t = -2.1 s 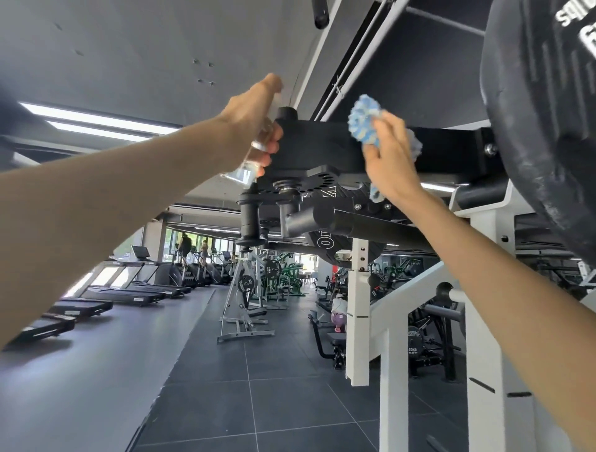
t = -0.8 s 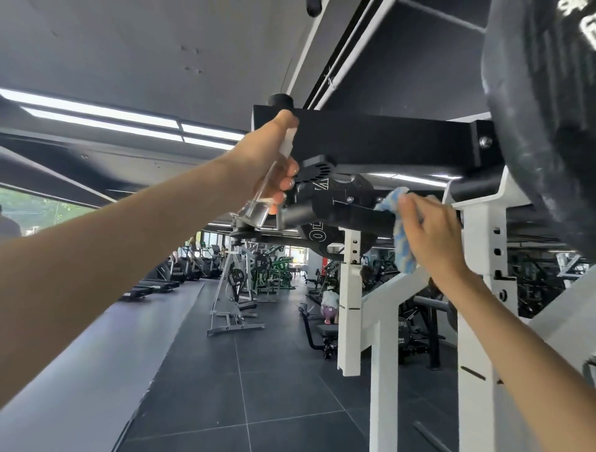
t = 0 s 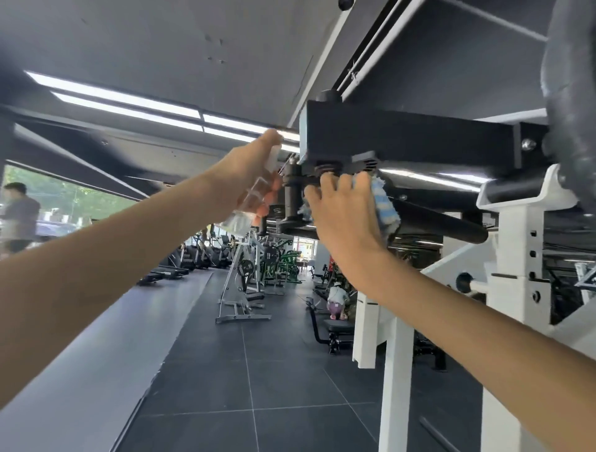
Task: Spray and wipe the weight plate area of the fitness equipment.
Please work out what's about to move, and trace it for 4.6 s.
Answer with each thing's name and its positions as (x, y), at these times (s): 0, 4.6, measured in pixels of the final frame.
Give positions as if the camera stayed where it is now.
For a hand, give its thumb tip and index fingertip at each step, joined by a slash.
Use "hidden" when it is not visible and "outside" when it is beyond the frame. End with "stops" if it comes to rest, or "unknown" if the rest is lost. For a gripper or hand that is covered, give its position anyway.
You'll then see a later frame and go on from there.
small clear spray bottle: (255, 194) (454, 137)
blue and white cloth: (378, 203) outside
left hand: (284, 135)/(285, 175) (460, 138)/(461, 146)
right hand: (325, 211)/(318, 185) (565, 139)/(561, 126)

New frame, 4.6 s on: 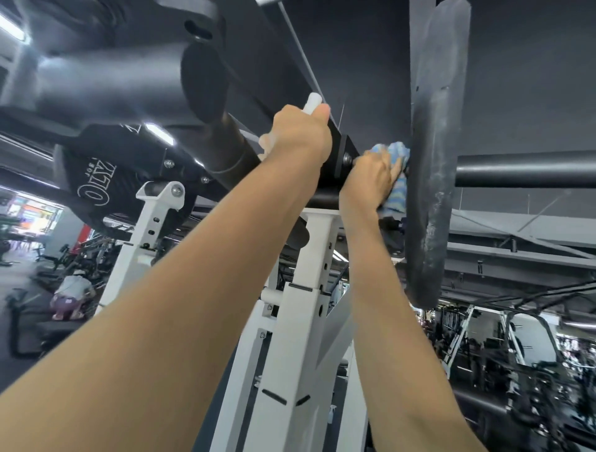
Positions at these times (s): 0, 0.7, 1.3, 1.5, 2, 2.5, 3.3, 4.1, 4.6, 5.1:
small clear spray bottle: (310, 105) (318, 109) (315, 170) (318, 171) (322, 253) (275, 341) (308, 412) (327, 448) (337, 359) (359, 416)
blue and white cloth: (393, 175) (342, 242) (353, 210) (324, 255) (314, 289) (319, 300) (319, 371) (326, 336) (327, 319) (339, 309)
left hand: (320, 107)/(310, 124) (331, 108)/(315, 124) (335, 107)/(336, 138) (344, 115)/(346, 149) (362, 204)/(353, 240) (310, 280)/(304, 317) (320, 342)/(328, 379) (342, 366)/(329, 418) (344, 354)/(342, 403) (354, 360)/(355, 399)
right hand: (378, 164)/(374, 153) (314, 247)/(292, 232) (349, 222)/(359, 201) (326, 268)/(329, 230) (309, 308)/(281, 299) (329, 326)/(324, 292) (328, 389)/(320, 355) (327, 348)/(308, 340) (341, 315)/(328, 316) (351, 305)/(338, 299)

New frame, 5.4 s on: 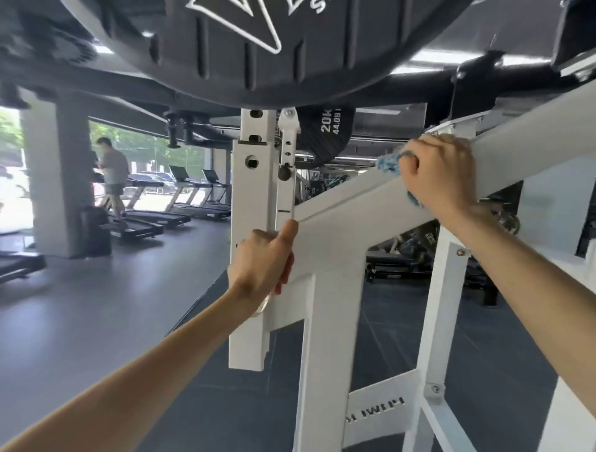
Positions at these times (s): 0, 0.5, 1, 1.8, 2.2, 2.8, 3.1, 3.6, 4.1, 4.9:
small clear spray bottle: (264, 302) (228, 287) (263, 269) (387, 183) (464, 154) (487, 150) (516, 154) (576, 172) (584, 202) outside
blue and white cloth: (396, 166) (290, 222) (306, 210) (548, 96) (557, 91) outside outside outside outside outside
left hand: (297, 228)/(293, 272) (240, 227)/(245, 264) (279, 208)/(285, 248) (411, 120)/(414, 166) (504, 83)/(500, 133) (536, 73)/(529, 128) (567, 75)/(559, 132) outside outside outside
right hand: (414, 149)/(411, 154) (293, 219)/(293, 213) (322, 229)/(311, 212) (568, 103)/(564, 100) (572, 122)/(564, 94) outside outside outside outside outside

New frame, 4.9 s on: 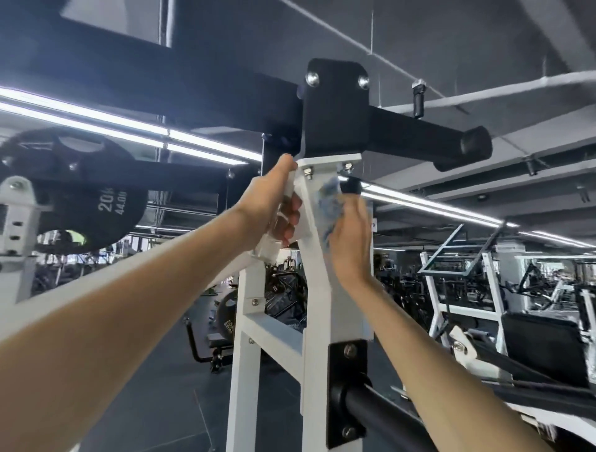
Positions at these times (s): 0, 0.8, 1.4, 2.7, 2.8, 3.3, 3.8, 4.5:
small clear spray bottle: (276, 226) (267, 121) (192, 143) (104, 118) (90, 119) (60, 195) outside outside
blue and white cloth: (332, 207) (348, 101) (289, 56) (246, 70) (243, 66) (77, 20) (88, 23) (64, 26)
left hand: (300, 163)/(296, 205) (297, 37)/(297, 80) (237, 108)/(220, 124) (132, 30)/(140, 74) (115, 22)/(122, 75) (80, 87)/(93, 140) (14, 155)/(25, 204) (5, 149)/(0, 192)
right hand: (340, 215)/(336, 193) (345, 121)/(340, 103) (285, 80)/(277, 49) (240, 90)/(235, 70) (231, 84)/(231, 64) (24, 47)/(12, 27) (89, 39)/(91, 27) (64, 45)/(53, 16)

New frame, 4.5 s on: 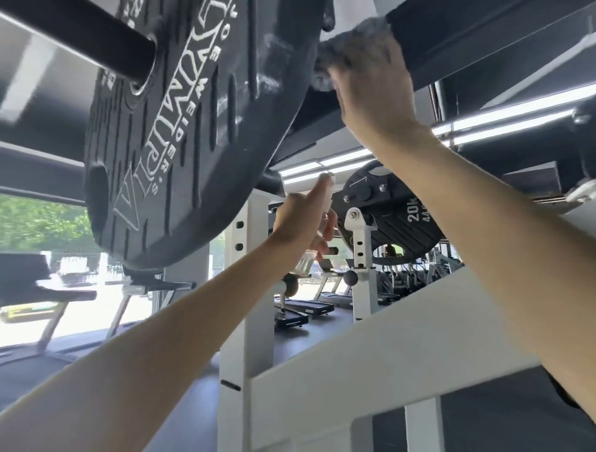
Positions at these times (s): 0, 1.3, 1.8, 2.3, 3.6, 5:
small clear spray bottle: (308, 252) (230, 294) (213, 291) (219, 290) (152, 385) outside
blue and white cloth: (345, 51) (264, 134) (269, 164) (258, 182) (226, 408) outside
left hand: (333, 180)/(338, 217) (249, 227)/(254, 276) (238, 222)/(238, 271) (237, 230)/(243, 278) (177, 300)/(183, 356) (187, 421)/outside
right hand: (348, 67)/(337, 51) (268, 146)/(261, 121) (259, 185)/(278, 152) (255, 193)/(258, 171) (218, 443)/(224, 438) outside

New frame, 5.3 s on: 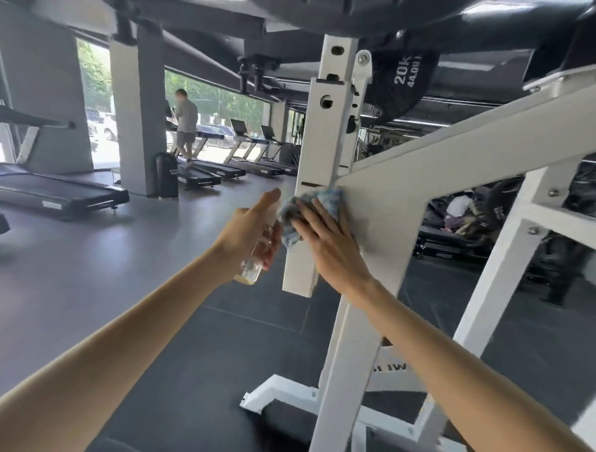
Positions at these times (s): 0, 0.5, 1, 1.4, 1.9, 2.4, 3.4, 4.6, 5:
small clear spray bottle: (258, 250) (266, 255) (316, 249) (347, 229) (433, 188) (552, 152) outside outside (595, 335)
blue and white cloth: (309, 212) (359, 213) (395, 178) (491, 121) (588, 108) outside outside outside outside
left hand: (279, 191)/(281, 238) (290, 199)/(289, 243) (342, 196)/(337, 239) (377, 173)/(372, 218) (459, 123)/(460, 177) outside/(594, 140) outside outside outside
right hand: (320, 235)/(300, 213) (365, 235)/(345, 209) (391, 194)/(387, 165) (472, 144)/(497, 102) (556, 139)/(570, 97) outside outside outside outside

